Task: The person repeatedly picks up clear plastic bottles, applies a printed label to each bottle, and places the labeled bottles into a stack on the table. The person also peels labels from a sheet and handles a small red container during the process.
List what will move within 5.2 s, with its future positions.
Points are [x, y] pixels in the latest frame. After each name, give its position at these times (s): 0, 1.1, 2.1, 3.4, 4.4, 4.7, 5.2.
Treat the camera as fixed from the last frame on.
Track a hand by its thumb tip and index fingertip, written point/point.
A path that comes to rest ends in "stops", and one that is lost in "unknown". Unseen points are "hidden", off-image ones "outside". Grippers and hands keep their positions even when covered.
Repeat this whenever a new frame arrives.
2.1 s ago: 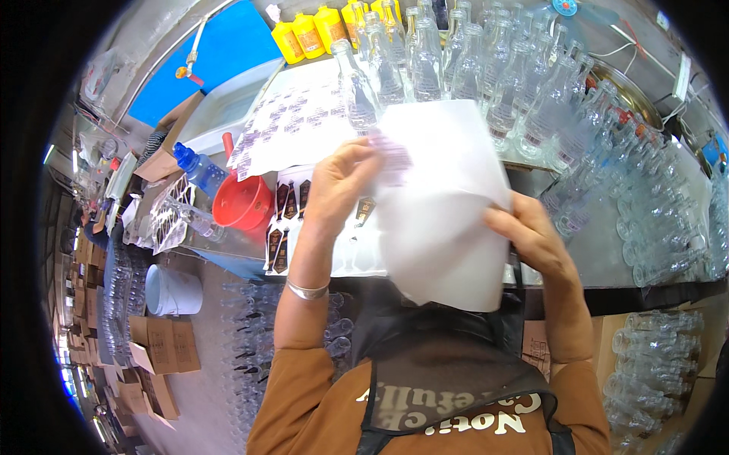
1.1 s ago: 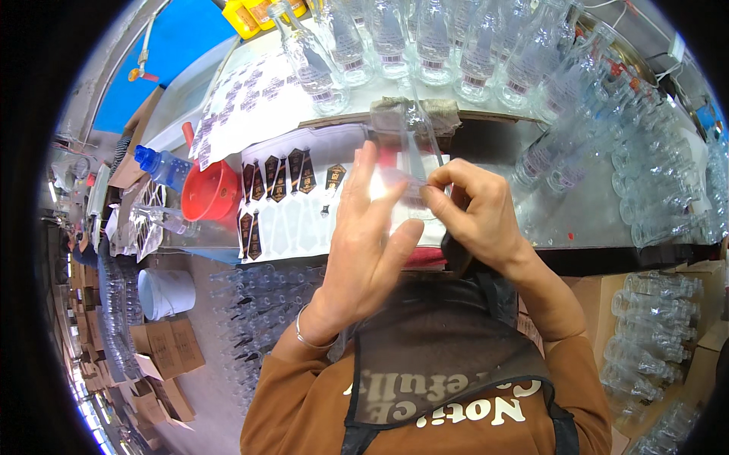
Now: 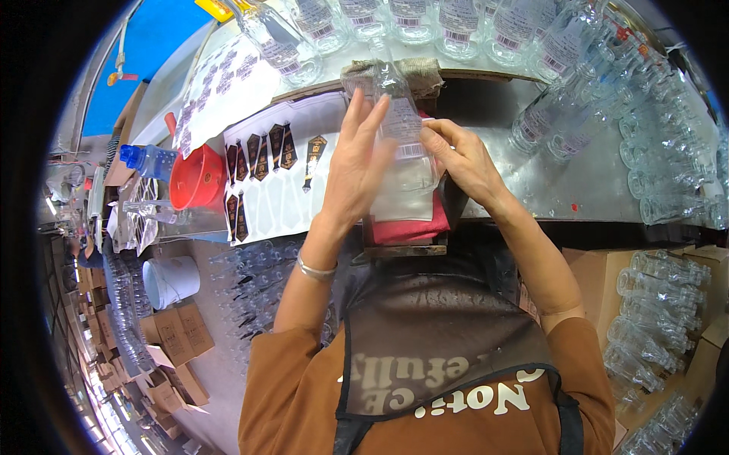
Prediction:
clear glass bottle: [402, 131] [401, 137] [403, 133] [410, 130] [397, 144] [408, 145] [626, 166]
black scraper card: [453, 199] [455, 206] [453, 204] [394, 183] [422, 53] [479, 166] [643, 191]
clear barcode label: [404, 132] [404, 141] [406, 140] [413, 139] [396, 153] [406, 162] [626, 181]
left hand: [395, 145]/[388, 101] [390, 158]/[382, 116] [395, 157]/[387, 116] [414, 205]/[339, 143] [390, 166]/[351, 123] [434, 175]/[394, 111] [462, 208]/[451, 133]
right hand: [421, 135]/[420, 128] [418, 154]/[421, 136] [413, 151]/[419, 134] [404, 142]/[392, 132] [432, 42]/[420, 31] [440, 98]/[447, 75] [653, 135]/[662, 139]

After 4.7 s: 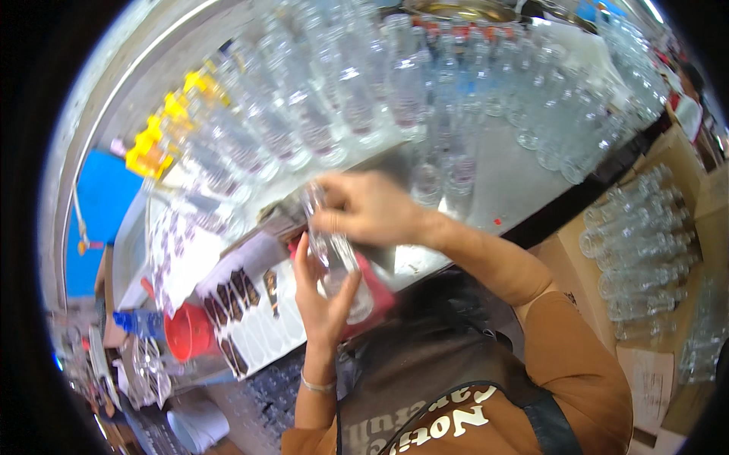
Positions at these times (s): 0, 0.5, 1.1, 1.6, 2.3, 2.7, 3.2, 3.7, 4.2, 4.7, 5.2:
clear glass bottle: [334, 253] [517, 161] [454, 156] stops
clear glass bottle: hidden [517, 86] [501, 79] [528, 39] [310, 259] [314, 257] [303, 272] stops
black scraper card: [378, 253] [538, 174] [512, 91] [567, 77] [369, 248] [399, 258] [429, 268] [422, 266] [389, 269] [281, 280] [298, 289]
clear barcode label: [338, 267] [518, 177] [459, 172] [459, 172] [459, 172] hidden hidden hidden hidden hidden hidden
clear barcode label: hidden hidden hidden hidden hidden hidden [157, 278] [166, 266] [150, 268] [227, 294] [240, 292]
clear barcode label: hidden hidden hidden hidden hidden hidden hidden hidden [150, 265] [241, 284] [263, 292]
left hand: [358, 271]/[306, 235] [389, 286]/[351, 235] [376, 281]/[352, 239] [372, 288]/[350, 249] [325, 266]/[308, 245] [335, 265]/[298, 246] [172, 282]/[158, 286] [160, 267]/[160, 264] [138, 274]/[140, 268] [211, 288]/[217, 276] [224, 307]/[215, 282]
right hand: [322, 220]/[325, 194] [518, 120]/[531, 113] [493, 44]/[492, 46] [540, 13]/[542, 0] [323, 209]/[317, 191] [361, 280]/[353, 251] [403, 229]/[397, 223] [401, 225]/[398, 220] [362, 228]/[351, 216] [228, 272]/[228, 264] [249, 283]/[255, 275]

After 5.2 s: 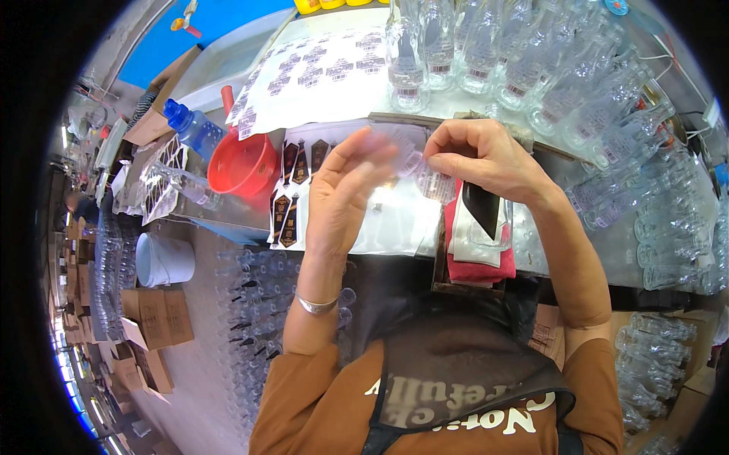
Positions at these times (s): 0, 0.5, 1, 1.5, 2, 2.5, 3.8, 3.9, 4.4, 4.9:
black scraper card: [482, 207] [489, 207] [496, 216] [504, 213] [508, 218] [506, 211] [475, 231] [484, 240] [485, 237] [491, 241]
clear barcode label: [408, 163] [400, 180] [454, 200] [430, 210] [431, 222] [343, 137] [287, 112] stops
clear barcode label: [435, 182] [443, 187] [457, 205] [469, 203] [471, 207] [463, 190] [344, 105] [335, 107] stops
left hand: [368, 164]/[368, 132] [377, 173]/[379, 168] [419, 199]/[429, 161] [427, 195]/[428, 186] [429, 204]/[425, 195] [334, 121]/[330, 119] [343, 103]/[341, 97] [332, 99]/[328, 89] [318, 97]/[311, 89] [347, 106]/[335, 82]
right hand: [436, 163]/[433, 160] [444, 165]/[442, 167] [445, 181]/[446, 180] [453, 182]/[453, 186] [454, 191]/[458, 192] [458, 169]/[463, 178] [441, 181]/[428, 165] [448, 195]/[437, 181] [458, 239]/[446, 219] [466, 241]/[453, 223]

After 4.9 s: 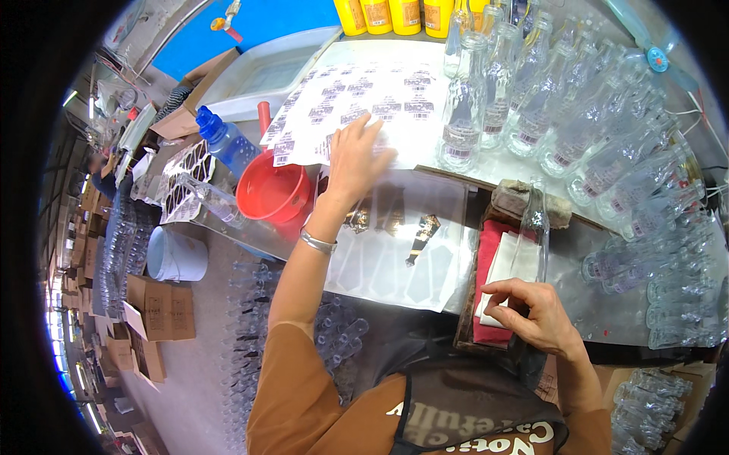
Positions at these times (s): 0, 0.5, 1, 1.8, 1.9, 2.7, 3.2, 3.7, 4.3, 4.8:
black scraper card: [518, 313] [521, 344] [545, 351] [562, 359] [562, 357] [553, 333] [547, 318] [539, 320] [544, 331] [539, 329]
black tie-shaped label: [424, 237] [424, 237] [429, 234] [398, 274] [402, 276] [551, 256] [537, 275] [534, 274] [532, 267] [528, 266]
left hand: [391, 149]/[381, 122] [380, 163]/[380, 143] [417, 252]/[417, 233] [412, 305]/[414, 279] [406, 308]/[412, 284] [522, 277]/[538, 269] [524, 279]/[532, 260] [521, 256]/[534, 222] [508, 287]/[497, 236] [508, 278]/[501, 236]
right hand: [496, 310]/[486, 291] [501, 312]/[491, 293] [534, 318]/[528, 297] [558, 323]/[553, 305] [559, 321]/[554, 303] [517, 320]/[539, 276] [539, 276]/[537, 248] [528, 269]/[534, 241] [536, 287]/[536, 256] [528, 281]/[528, 255]

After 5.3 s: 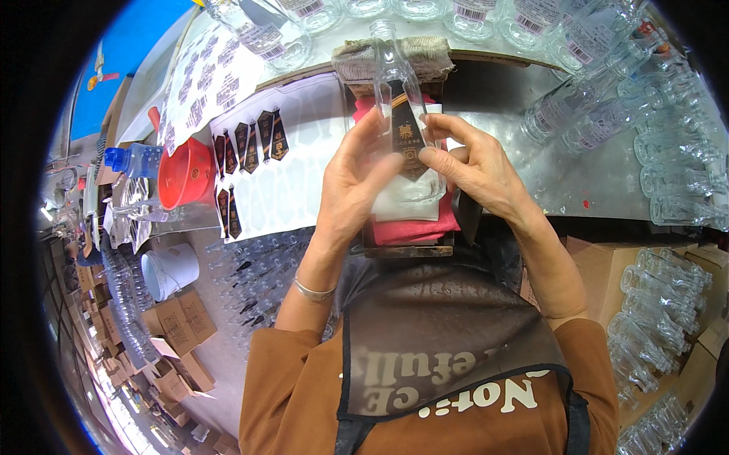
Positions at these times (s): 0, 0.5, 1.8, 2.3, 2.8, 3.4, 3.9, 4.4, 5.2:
black scraper card: [468, 212] [490, 132] [446, 138] [452, 132] [453, 135] [449, 82] [415, 88] [381, 195] [452, 210]
black tie-shaped label: [406, 134] [412, 141] [414, 145] [417, 146] [416, 142] [416, 139] [417, 136] [414, 118] [403, 138]
left hand: [399, 159]/[378, 110] [404, 160]/[379, 112] [382, 77]/[400, 92] [379, 79]/[406, 90] [380, 66]/[411, 85] [377, 88]/[396, 92] [419, 209]/[360, 131] [415, 201]/[351, 130] [403, 202]/[353, 134]
right hand: [422, 155]/[426, 123] [505, 90]/[484, 96] [407, 73]/[423, 103] [401, 63]/[425, 103] [403, 73]/[420, 104] [449, 70]/[437, 52] [408, 92]/[389, 79] [411, 195]/[388, 179] [467, 208]/[448, 187]

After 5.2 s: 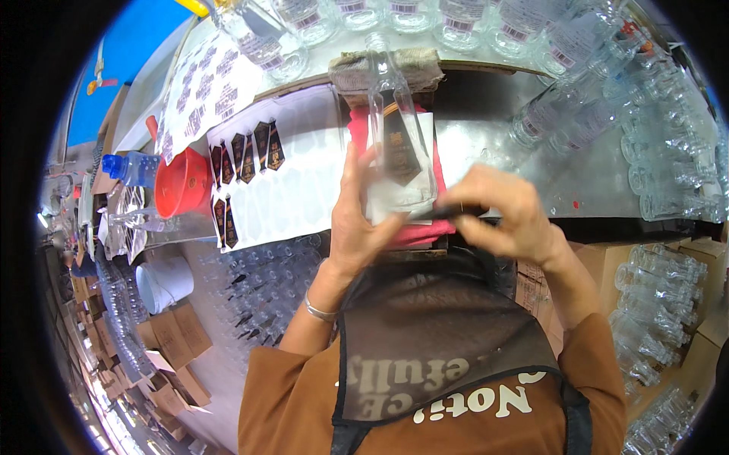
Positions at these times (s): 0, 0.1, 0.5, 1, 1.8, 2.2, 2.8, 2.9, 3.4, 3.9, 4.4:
black scraper card: [447, 212] [436, 140] [414, 96] [448, 149] [484, 217] [486, 219] hidden hidden hidden [453, 206] [454, 206]
clear barcode label: [195, 121] [195, 121] [195, 121] [195, 121] [195, 121] [196, 118] [258, 115] [338, 114] [400, 139] stops
black tie-shaped label: [398, 146] [398, 142] [405, 147] [405, 128] [405, 141] [405, 141] [402, 141] [405, 143] hidden hidden hidden
left hand: [398, 208]/[350, 141] [399, 207]/[350, 140] [405, 208]/[351, 140] [414, 204]/[354, 141] [368, 178]/[312, 128] [241, 118]/[233, 111] [281, 131]/[276, 110] [359, 157]/[341, 110] [402, 163]/[403, 116] unknown
right hand: [461, 210]/[443, 189] [445, 144]/[430, 112] [418, 112]/[403, 97] [417, 197]/[396, 184] [460, 178]/[460, 157] [467, 180]/[466, 150] [429, 206]/[434, 143] [428, 207]/[434, 143] [434, 201]/[432, 143] [415, 149]/[418, 124] [414, 153]/[418, 124]

